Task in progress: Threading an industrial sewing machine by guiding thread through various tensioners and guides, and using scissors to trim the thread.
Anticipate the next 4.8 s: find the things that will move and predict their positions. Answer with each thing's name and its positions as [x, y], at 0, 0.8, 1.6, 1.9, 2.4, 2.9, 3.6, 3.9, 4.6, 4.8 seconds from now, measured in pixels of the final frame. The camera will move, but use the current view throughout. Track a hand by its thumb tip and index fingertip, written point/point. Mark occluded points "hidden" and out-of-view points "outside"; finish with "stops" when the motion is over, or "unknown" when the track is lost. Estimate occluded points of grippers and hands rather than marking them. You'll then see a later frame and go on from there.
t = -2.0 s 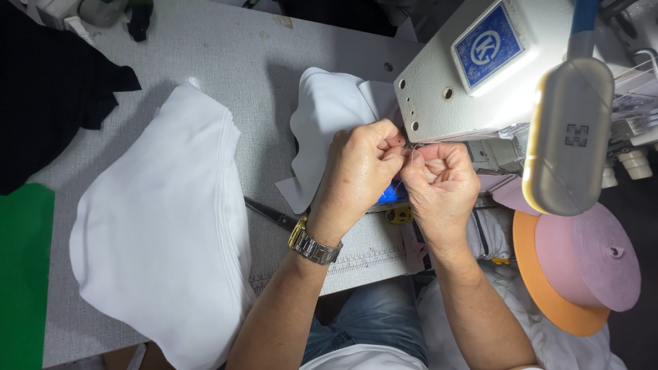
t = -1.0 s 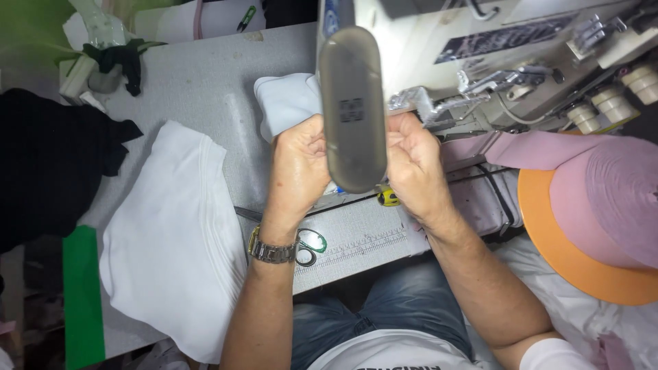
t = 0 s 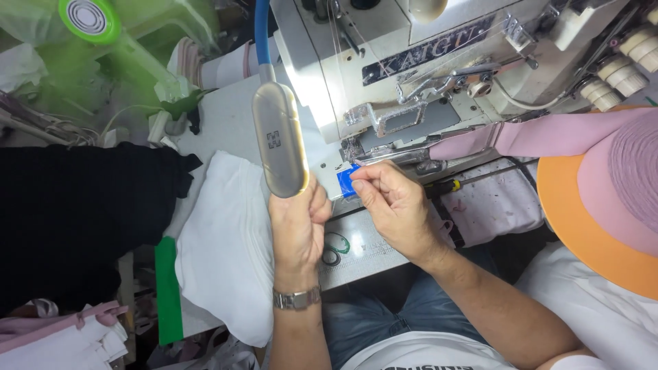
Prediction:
metal scissors with green-wrapped handle: [329, 246] [329, 246] [329, 246] [329, 246] [329, 246] [329, 246] [317, 239] [368, 307] [365, 261] [366, 262]
long metal tweezers: hidden hidden hidden hidden [572, 221] [516, 263] [389, 246] [389, 255] [389, 284] [391, 285]
thin sewing thread: [341, 193] [348, 209] hidden hidden [343, 240] [330, 233] [322, 221] [332, 207] [345, 201] [348, 206]
left hand: [315, 176]/[305, 179] [351, 238]/[352, 226] [379, 233]/[384, 236] [373, 237]/[373, 241] [342, 240]/[341, 251] [322, 235]/[323, 247] [313, 227]/[313, 238] [326, 211]/[331, 218] [337, 200]/[341, 203] [343, 207]/[347, 209]
right hand: [358, 183]/[352, 177] [370, 199]/[356, 197] [564, 253]/[569, 242] [561, 233]/[569, 230] [568, 221]/[573, 223] [523, 307]/[517, 310] [332, 246]/[335, 240] [399, 321]/[372, 294] [381, 328]/[347, 259] [375, 332]/[349, 255]

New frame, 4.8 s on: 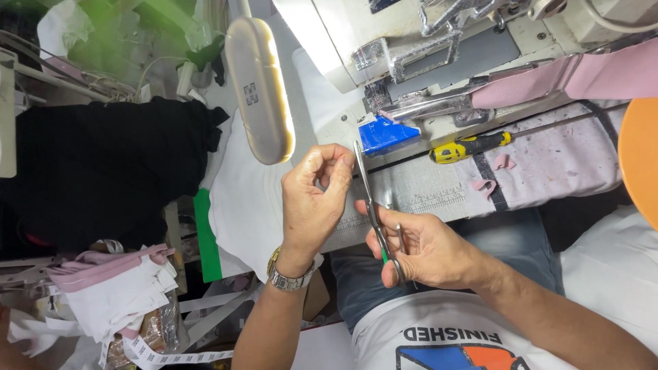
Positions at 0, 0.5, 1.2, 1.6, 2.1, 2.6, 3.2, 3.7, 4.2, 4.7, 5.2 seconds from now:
metal scissors with green-wrapped handle: [374, 216] [386, 189] [397, 220] [348, 186] [357, 196] stops
long metal tweezers: [401, 239] [412, 213] [419, 196] [422, 188] [502, 199] [472, 149] [390, 178] [383, 169] [388, 169] [406, 151] [435, 130]
thin sewing thread: [355, 156] [366, 129] [348, 126] [332, 133] [347, 141] [358, 120] [345, 117] [345, 120] [351, 124] [338, 117] [367, 109]
left hand: [349, 157]/[353, 159] [363, 130]/[369, 129] [339, 129]/[346, 131] [320, 138]/[326, 145] [331, 138]/[340, 144] [346, 131]/[352, 118] [337, 122]/[337, 106] [338, 120]/[332, 109] [341, 122]/[332, 109] [303, 156]/[298, 138] [362, 105]/[351, 92]
right hand: [378, 284]/[360, 207] [374, 255]/[382, 176] [434, 264]/[396, 214] [383, 201]/[354, 196] [505, 151]/[474, 167] [450, 156]/[442, 144] [345, 155]/[342, 140] [333, 145]/[335, 134] [338, 143]/[337, 133] [370, 134]/[372, 125] [396, 113]/[393, 105]

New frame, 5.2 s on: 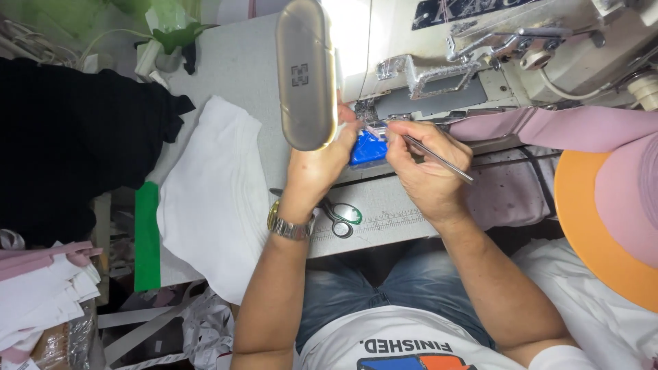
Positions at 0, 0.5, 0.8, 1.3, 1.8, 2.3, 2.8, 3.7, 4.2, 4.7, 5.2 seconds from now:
long metal tweezers: [429, 154] [419, 156] [418, 156] [413, 155] [414, 158] [414, 161] [412, 164] [421, 174] [442, 190] [370, 170] [370, 162]
thin sewing thread: [368, 125] [370, 123] [370, 120] [370, 121] [370, 123] [366, 125] hidden hidden [361, 113] [347, 123] [348, 120]
left hand: [361, 121]/[352, 107] [355, 115]/[358, 107] [354, 114]/[361, 110] [356, 119]/[362, 110] [365, 117]/[358, 107] [368, 140]/[351, 110] [361, 122]/[358, 118] [357, 117]/[351, 118] [346, 118]/[354, 109] [354, 128]/[347, 92] [354, 128]/[345, 93]
right hand: [394, 133]/[395, 125] [387, 134]/[382, 127] [388, 132]/[384, 124] [387, 130]/[382, 123] [387, 132]/[382, 125] [386, 134]/[382, 128] [382, 133]/[382, 128] [377, 136]/[390, 146] [415, 147]/[406, 152] [347, 141]/[346, 134] [353, 135]/[347, 126]

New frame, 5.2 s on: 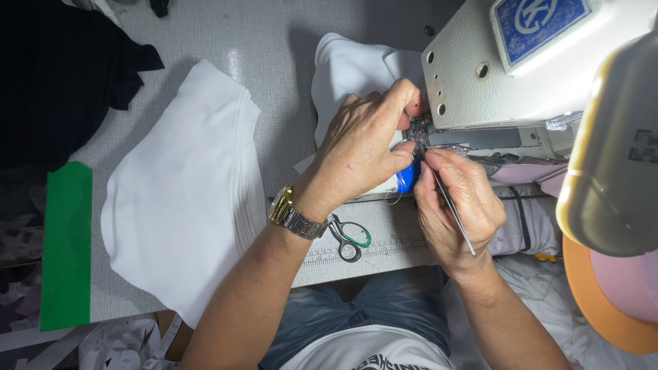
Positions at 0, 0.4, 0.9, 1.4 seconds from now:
long metal tweezers: [448, 201] [453, 201] [453, 237] [488, 305]
thin sewing thread: [417, 144] [419, 145] [413, 139] [323, 68]
left hand: [409, 150]/[421, 111] [410, 149]/[421, 114] [408, 125]/[411, 129] [309, 62]/[314, 63]
right hand: [426, 164]/[426, 154] [434, 165]/[432, 154] [420, 189]/[422, 187] [456, 276]/[464, 266]

